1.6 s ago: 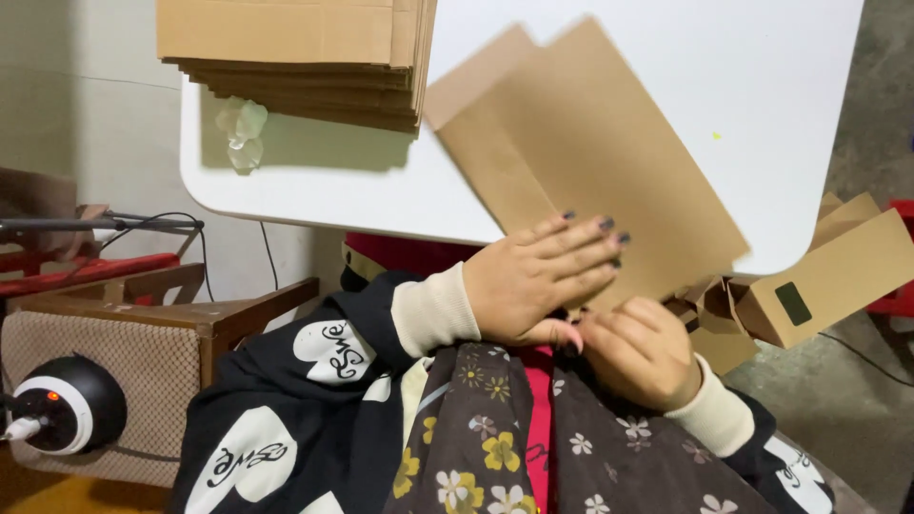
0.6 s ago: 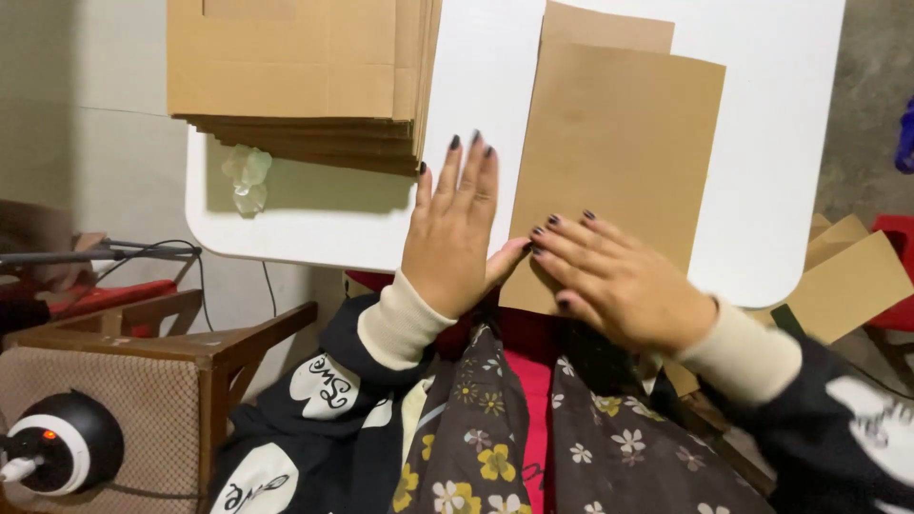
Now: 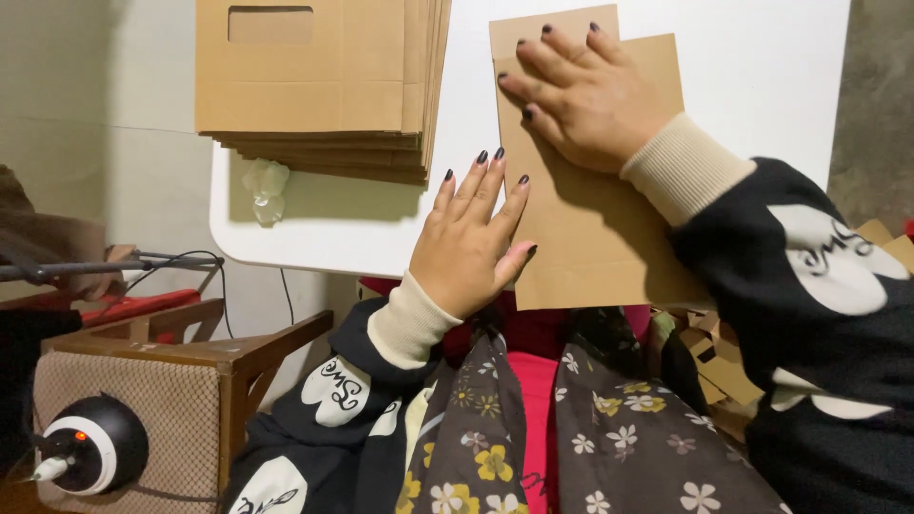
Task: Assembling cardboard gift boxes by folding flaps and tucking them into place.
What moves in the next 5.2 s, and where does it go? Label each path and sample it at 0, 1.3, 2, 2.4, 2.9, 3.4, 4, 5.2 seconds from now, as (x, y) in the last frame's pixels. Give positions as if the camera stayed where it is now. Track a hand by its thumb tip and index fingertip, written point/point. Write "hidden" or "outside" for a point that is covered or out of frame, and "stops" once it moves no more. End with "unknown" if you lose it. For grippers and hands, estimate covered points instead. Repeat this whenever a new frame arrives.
brown cardboard gift box with window: (593, 164) (585, 164) (586, 166) (586, 167) (588, 163) (554, 143) (554, 163) (578, 169)
left hand: (530, 242)/(525, 181) (592, 275)/(593, 208) (621, 323)/(593, 201) (618, 323)/(593, 204) (579, 323)/(596, 209) (580, 294)/(565, 186) (614, 310)/(610, 315) (609, 350)/(597, 351)
right hand: (524, 115)/(502, 70) (622, 246)/(604, 201) (643, 142)/(642, 92) (645, 318)/(638, 280) (668, 198)/(648, 167) (681, 164)/(683, 214) (629, 256)/(635, 287) (695, 77)/(706, 104)

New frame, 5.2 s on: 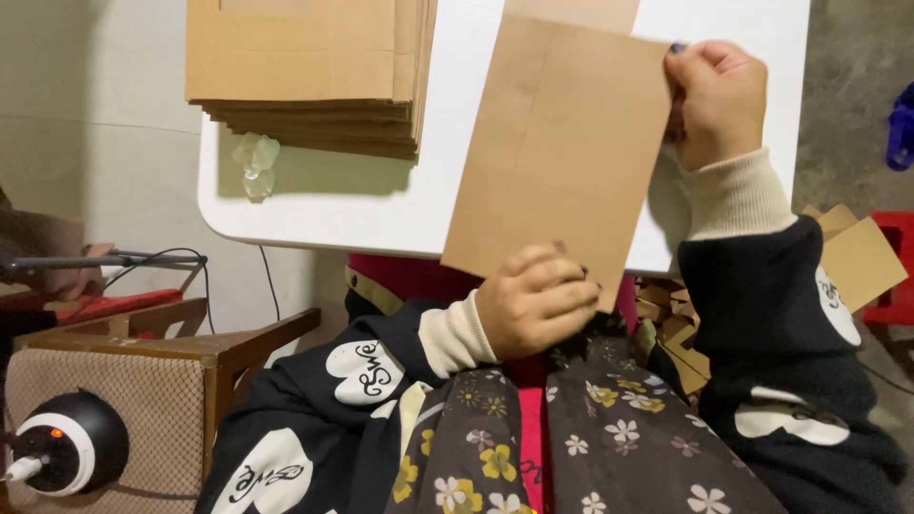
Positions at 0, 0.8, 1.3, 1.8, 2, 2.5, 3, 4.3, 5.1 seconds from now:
brown cardboard gift box with window: (560, 143) (555, 118) (566, 115) (577, 126) (591, 126) (595, 151) (582, 152) (602, 165) (565, 160)
left hand: (592, 312)/(581, 316) (560, 254)/(581, 281) (556, 236)/(564, 262) (560, 261)/(552, 281) (538, 269)/(534, 289) (532, 235)/(539, 240) (545, 249)/(539, 277) (490, 237)/(480, 242) (512, 227)/(505, 229)
right hand: (668, 58)/(679, 82) (599, 160)/(602, 200) (565, 225)/(567, 242) (589, 206)/(595, 247) (619, 195)/(625, 225) (580, 242)/(576, 268) (603, 248)/(606, 281) (571, 225)/(559, 238) (569, 225)/(576, 243)

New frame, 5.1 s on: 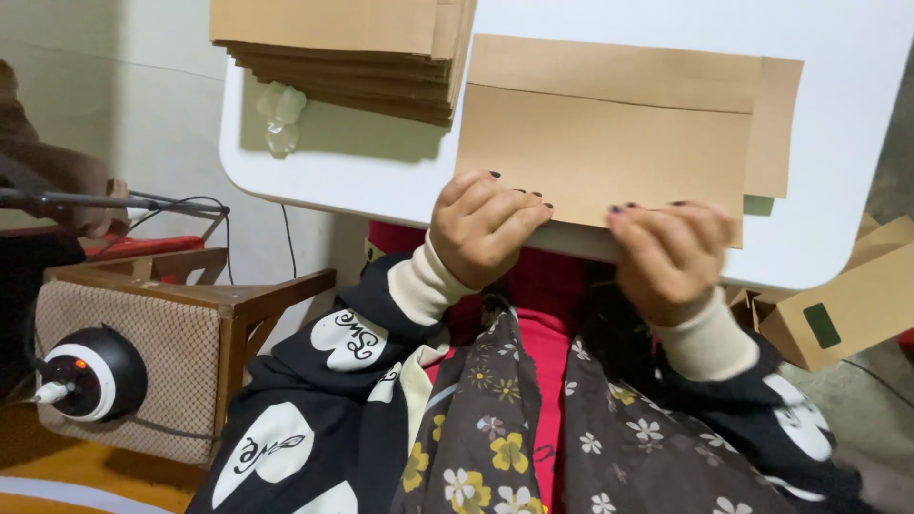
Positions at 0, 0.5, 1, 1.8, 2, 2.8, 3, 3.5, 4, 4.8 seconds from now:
brown cardboard gift box with window: (621, 140) (637, 145) (732, 93) (700, 106) (666, 97) (655, 110) (666, 77) (649, 53) (655, 46) (634, 55)
left hand: (553, 210)/(544, 211) (565, 234)/(568, 232) (522, 184)/(533, 155) (594, 181)/(541, 97) (614, 189)/(604, 115) (614, 86)/outside (616, 125)/(598, 2) (599, 100)/outside (587, 110)/(559, 20) (528, 199)/(541, 128)
right hand: (615, 213)/(619, 233) (724, 233)/(723, 224) (857, 236)/outside (789, 84)/(872, 11) (693, 108)/(777, 23) (741, 29)/(753, 3) outside (713, 41)/(704, 27) (707, 90)/(706, 42) (705, 188)/(682, 144)

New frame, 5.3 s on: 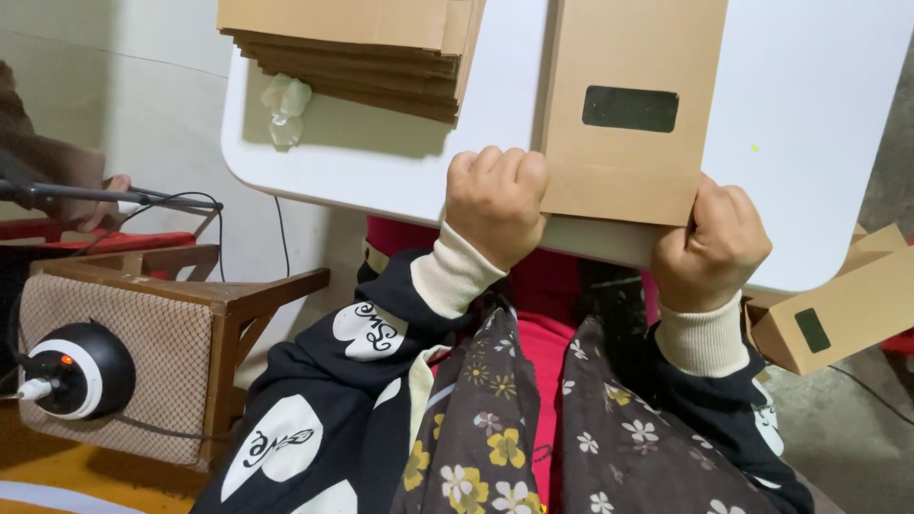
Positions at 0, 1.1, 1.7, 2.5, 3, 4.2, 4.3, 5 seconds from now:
brown cardboard gift box with window: (633, 69) (633, 77) (648, 70) (642, 73) (637, 72) (620, 67) (627, 72) (660, 82)
left hand: (504, 189)/(522, 189) (556, 209)/(587, 141) (585, 185)/(608, 145) (555, 160)/(582, 170) (593, 176)/(594, 182) (626, 250)/(587, 243) (615, 229)/(592, 242) (601, 217)/(600, 218)
right hand: (707, 224)/(687, 219) (606, 180)/(622, 176) (637, 181)/(628, 194) (651, 182)/(632, 198) (640, 183)/(624, 201) (655, 194)/(653, 200) (624, 203)/(624, 213) (599, 224)/(616, 183)

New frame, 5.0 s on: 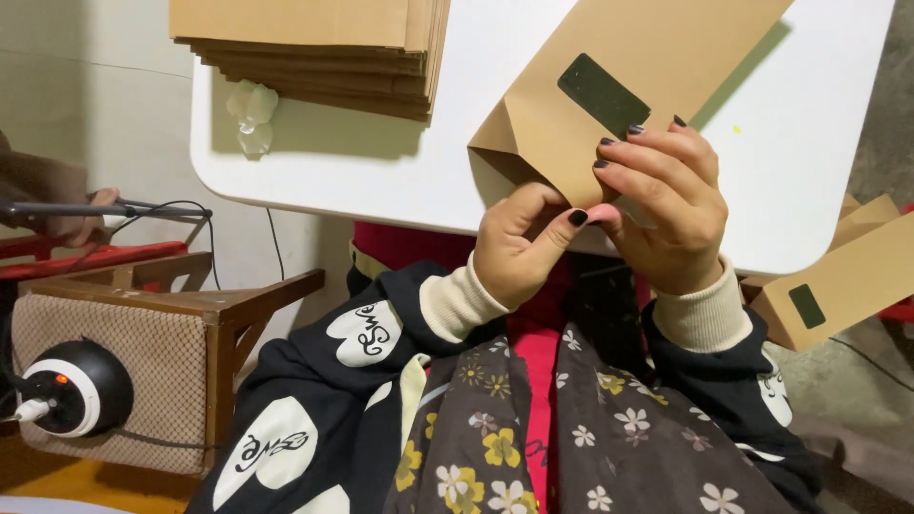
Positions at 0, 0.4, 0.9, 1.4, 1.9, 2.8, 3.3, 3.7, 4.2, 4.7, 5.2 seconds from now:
brown cardboard gift box with window: (636, 64) (641, 68) (646, 62) (663, 70) (666, 76) (664, 76) (672, 70) (672, 58) (648, 81) (695, 76) (650, 67)
left hand: (582, 208)/(582, 208) (578, 214)/(577, 215) (606, 207)/(586, 216) (602, 203)/(597, 199) (609, 216)/(585, 221) (613, 210)/(613, 206) (586, 256)/(571, 247) (478, 145)/(498, 112) (605, 234)/(636, 219) (608, 184)/(618, 167) (573, 171)/(580, 177)
right hand: (581, 216)/(596, 172) (586, 217)/(595, 182) (609, 209)/(617, 172) (600, 204)/(608, 181) (590, 213)/(603, 196) (598, 204)/(607, 189) (595, 232)/(614, 177) (580, 223)/(610, 178) (654, 220)/(670, 170) (695, 209)/(692, 190) (592, 256)/(655, 198)

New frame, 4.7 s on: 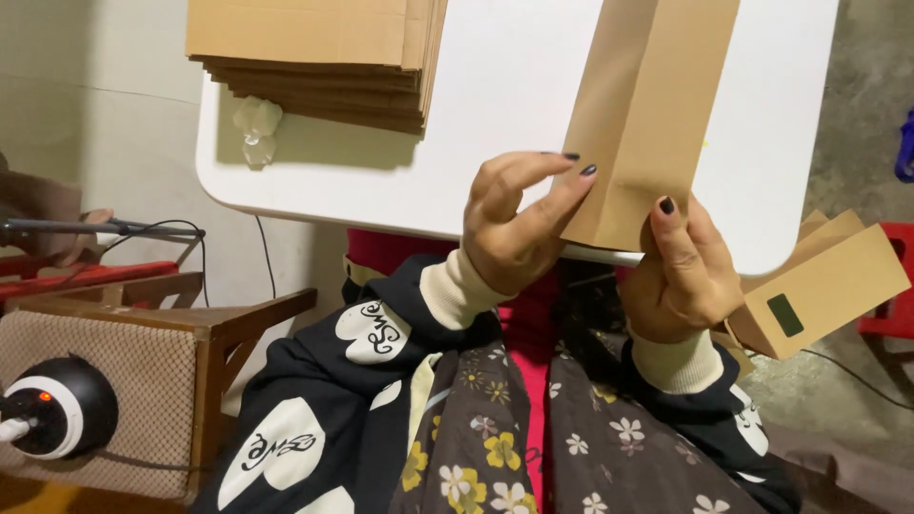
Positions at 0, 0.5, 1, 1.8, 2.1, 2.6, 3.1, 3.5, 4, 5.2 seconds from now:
brown cardboard gift box with window: (654, 97) (614, 89) (611, 95) (611, 91) (615, 96) (623, 100) (616, 93) (616, 99) (611, 96) (608, 106)
left hand: (582, 192)/(590, 176) (551, 180)/(557, 186) (550, 196)/(557, 199) (553, 206)/(544, 206) (550, 205)/(549, 208) (589, 248)/(548, 246) (559, 220)/(559, 208) (549, 223)/(552, 227) (555, 214)/(559, 191) (541, 226)/(565, 207)
right hand: (662, 215)/(658, 198) (571, 259)/(625, 205) (561, 248)/(589, 184) (541, 221)/(563, 187) (560, 242)/(579, 187) (593, 228)/(600, 181) (566, 228)/(576, 178) (560, 219)/(567, 195) (566, 219)/(576, 176) (564, 217)/(566, 202)

